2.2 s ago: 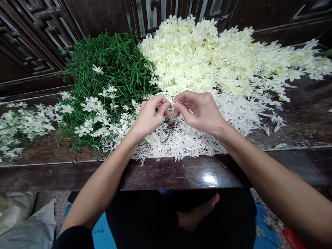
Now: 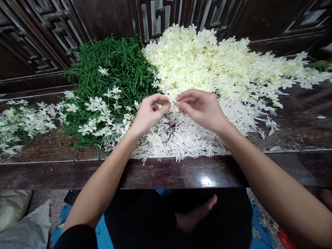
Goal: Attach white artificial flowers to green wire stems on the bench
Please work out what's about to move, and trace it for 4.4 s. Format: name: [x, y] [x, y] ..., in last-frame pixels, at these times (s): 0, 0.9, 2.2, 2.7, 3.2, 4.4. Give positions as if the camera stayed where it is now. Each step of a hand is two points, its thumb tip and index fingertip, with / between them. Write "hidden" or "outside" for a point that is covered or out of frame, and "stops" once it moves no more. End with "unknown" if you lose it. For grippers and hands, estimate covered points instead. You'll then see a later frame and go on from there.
green wire stem with white flowers: [157, 124] [152, 119] [157, 121] [153, 120] [153, 121] [158, 122]
left hand: [170, 106]/[169, 104] [163, 97]/[163, 98] [171, 104]/[172, 105] [165, 98]/[166, 100] [167, 99]/[166, 101] [175, 107]/[172, 105]
right hand: [176, 107]/[174, 103] [168, 122]/[169, 126] [175, 109]/[171, 112] [178, 119]/[168, 119] [178, 120]/[166, 120] [177, 104]/[174, 109]

